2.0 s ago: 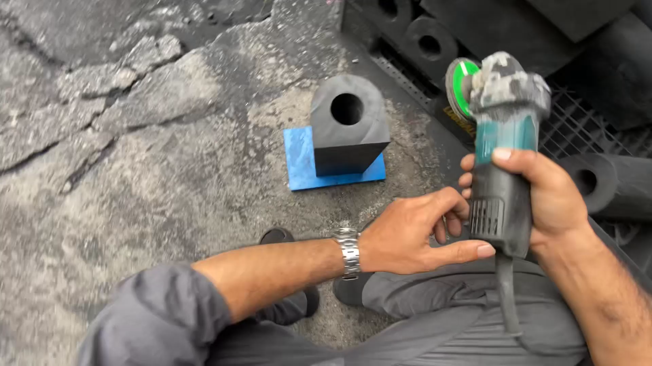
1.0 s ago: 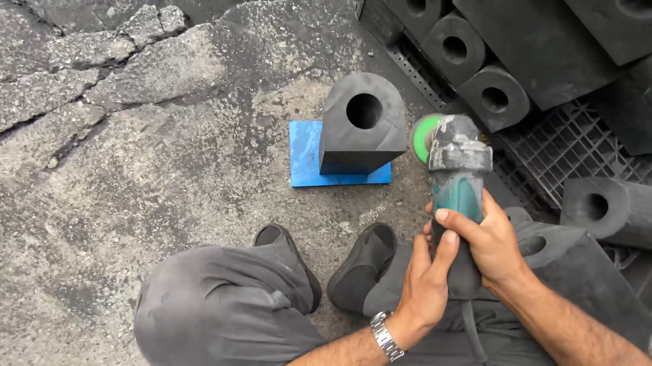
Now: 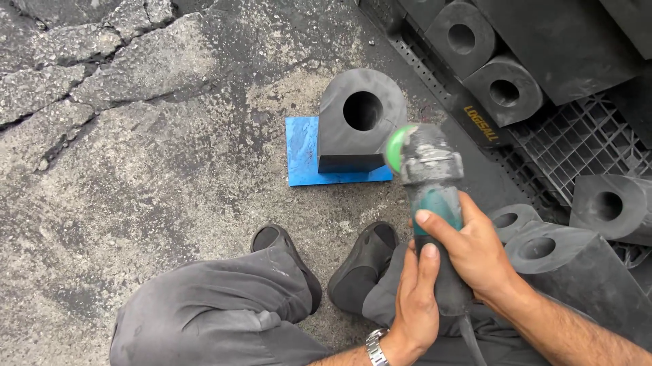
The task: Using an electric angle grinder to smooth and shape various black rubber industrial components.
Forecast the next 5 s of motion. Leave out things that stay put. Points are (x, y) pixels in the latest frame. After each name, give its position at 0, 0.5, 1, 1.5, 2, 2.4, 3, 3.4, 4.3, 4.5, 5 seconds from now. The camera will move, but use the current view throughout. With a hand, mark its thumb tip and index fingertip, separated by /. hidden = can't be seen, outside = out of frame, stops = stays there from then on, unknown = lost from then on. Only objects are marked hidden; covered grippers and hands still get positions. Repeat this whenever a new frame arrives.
teal angle grinder with green disc: (436, 199) (432, 197) (441, 195) (420, 195) (400, 191) (401, 187) (419, 188) (409, 188) (390, 188) (408, 187) (388, 183)
left hand: (428, 247)/(439, 230) (424, 242)/(435, 226) (429, 243)/(440, 230) (417, 241)/(428, 223) (405, 237)/(417, 216) (405, 235)/(416, 215) (409, 236)/(421, 220) (407, 237)/(416, 215) (389, 230)/(401, 205) (404, 232)/(414, 210) (390, 225)/(403, 204)
right hand: (425, 212)/(427, 202) (415, 209)/(416, 195) (428, 206)/(430, 198) (413, 204)/(417, 191) (394, 207)/(396, 191) (395, 201)/(399, 185) (399, 210)/(403, 195) (391, 210)/(394, 194) (374, 208)/(377, 192) (397, 197)/(400, 184) (379, 194)/(384, 176)

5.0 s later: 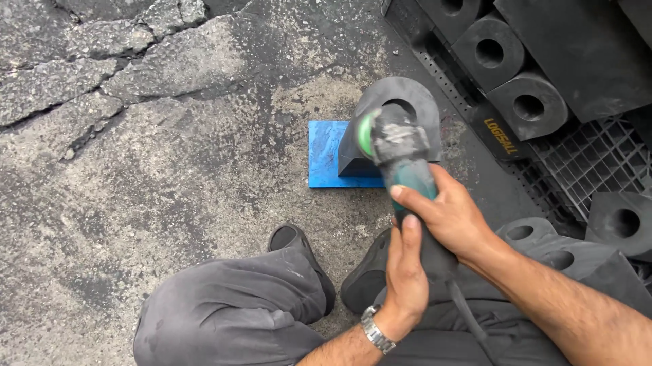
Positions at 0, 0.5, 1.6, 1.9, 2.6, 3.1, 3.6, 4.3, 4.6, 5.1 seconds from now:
teal angle grinder with green disc: (410, 181) (412, 185) (553, 182) (537, 177) (490, 183) (476, 191) (488, 191) (449, 193) (439, 197) (455, 200)
black D-shaped rubber block with hole: (385, 114) (385, 114) (389, 132) (394, 127) (379, 132) stops
left hand: (411, 222)/(421, 204) (417, 230)/(423, 207) (436, 155)/(399, 130) (400, 168)/(396, 126) (467, 209)/(479, 210) (460, 230)/(482, 219) (468, 224)/(488, 224) (442, 234)/(456, 218) (431, 236)/(445, 213) (450, 240)/(464, 217)
right hand: (402, 191)/(406, 174) (399, 202)/(401, 190) (561, 180)/(529, 175) (522, 184)/(513, 173) (473, 192)/(476, 179) (450, 213)/(461, 192) (463, 202)/(469, 187) (429, 217)/(440, 192) (420, 220)/(434, 197) (434, 220)/(440, 194)

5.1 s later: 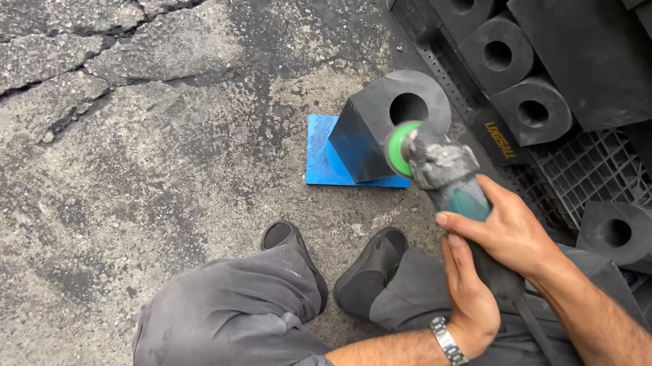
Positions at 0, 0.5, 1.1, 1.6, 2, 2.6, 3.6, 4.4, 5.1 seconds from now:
teal angle grinder with green disc: (461, 199) (480, 209) (451, 192) (442, 192) (470, 200) (472, 195) (461, 208) (469, 221) (481, 195)
left hand: (453, 240)/(466, 217) (469, 247)/(476, 229) (442, 229)/(462, 210) (435, 229)/(453, 211) (454, 235)/(475, 224) (455, 232)/(475, 221) (448, 249)/(445, 222) (457, 257)/(456, 232) (463, 230)/(486, 227)
right hand: (440, 218)/(445, 192) (452, 225)/(457, 191) (433, 210)/(443, 186) (426, 211)/(433, 186) (454, 210)/(461, 191) (446, 215)/(454, 192) (444, 219)/(457, 190) (454, 234)/(464, 202) (453, 212)/(463, 190)

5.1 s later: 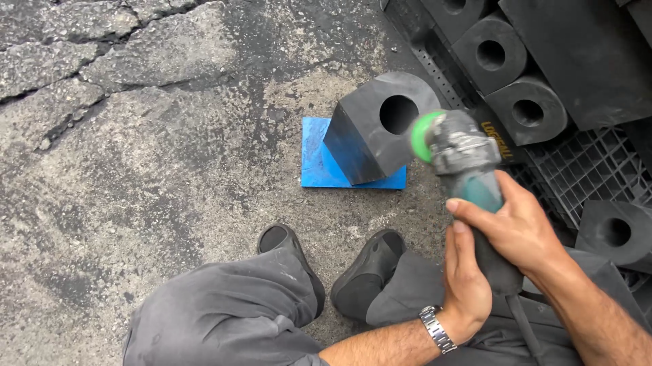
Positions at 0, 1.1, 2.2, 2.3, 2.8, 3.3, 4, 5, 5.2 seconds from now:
teal angle grinder with green disc: (476, 191) (528, 170) (493, 191) (480, 192) (462, 200) (460, 192) (447, 182) (454, 192) (423, 167)
black D-shaped rubber block with hole: (381, 128) (398, 120) (406, 122) (401, 120) (403, 118) (403, 115) (390, 111) stops
left hand: (458, 226)/(482, 224) (395, 160)/(398, 124) (354, 129)/(350, 106) (355, 129)/(351, 107) (353, 126)/(348, 106) (350, 122)/(351, 108) (324, 81)/(319, 90) (312, 54)/(307, 70) (315, 55)/(310, 70)
right hand: (448, 209)/(458, 187) (511, 177)/(508, 169) (461, 202)/(473, 184) (459, 201)/(472, 175) (442, 212)/(461, 189) (434, 210)/(447, 179) (427, 196)/(439, 171) (423, 203)/(433, 166) (400, 183)/(412, 152)

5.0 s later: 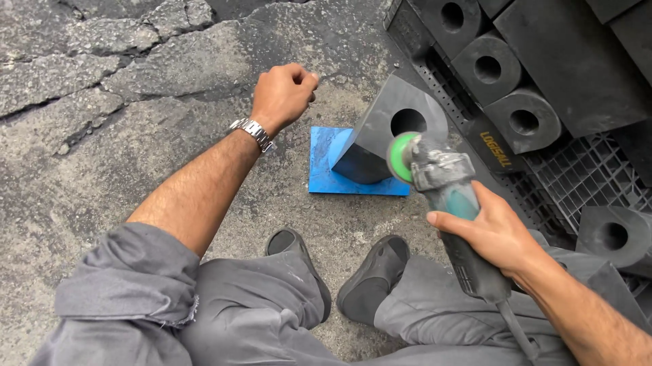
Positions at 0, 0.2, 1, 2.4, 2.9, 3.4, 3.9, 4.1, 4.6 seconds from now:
teal angle grinder with green disc: (455, 203) (425, 179) (476, 206) (517, 200) (508, 206) (476, 216) (462, 224) (476, 214) (470, 226)
black D-shaped rubber block with hole: (389, 132) (389, 132) (387, 129) (382, 137) (391, 148) stops
left hand: (314, 72)/(310, 86) (317, 72)/(312, 87) (372, 114)/(361, 94) (373, 118)/(350, 99) (388, 152)/(383, 147) (454, 244)/(464, 230) (449, 256)/(450, 236) (448, 245)/(460, 229) (443, 254)/(455, 231)
right hand: (425, 214)/(434, 178) (402, 195)/(413, 164) (457, 216)/(463, 197) (498, 207)/(502, 193) (486, 217)/(491, 199) (458, 230)/(467, 202) (446, 239)/(458, 206) (456, 233)/(465, 206) (448, 245)/(459, 211)

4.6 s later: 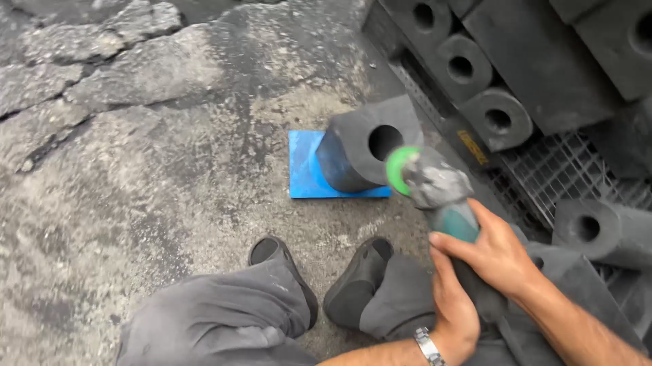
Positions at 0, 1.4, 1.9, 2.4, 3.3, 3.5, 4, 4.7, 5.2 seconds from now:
teal angle grinder with green disc: (454, 222) (466, 228) (456, 218) (465, 217) (558, 209) (541, 213) (511, 207) (489, 217) (480, 214)
black D-shaped rubber block with hole: (371, 144) (371, 144) (371, 144) (371, 144) (371, 144) (388, 145) (393, 145) (381, 159) (378, 152)
left hand: (429, 249)/(441, 227) (445, 257)/(459, 237) (435, 250)/(456, 234) (439, 247)/(467, 233) (464, 214)/(444, 185) (422, 187)/(408, 152) (372, 191)/(394, 168) (362, 144)/(366, 116) (359, 141)/(358, 115)
right hand: (432, 239)/(444, 206) (447, 245)/(457, 219) (437, 239)/(448, 212) (444, 238)/(454, 210) (544, 215)/(539, 200) (528, 222)/(524, 201) (487, 215)/(492, 195) (466, 224)/(479, 194) (458, 226)/(473, 191)

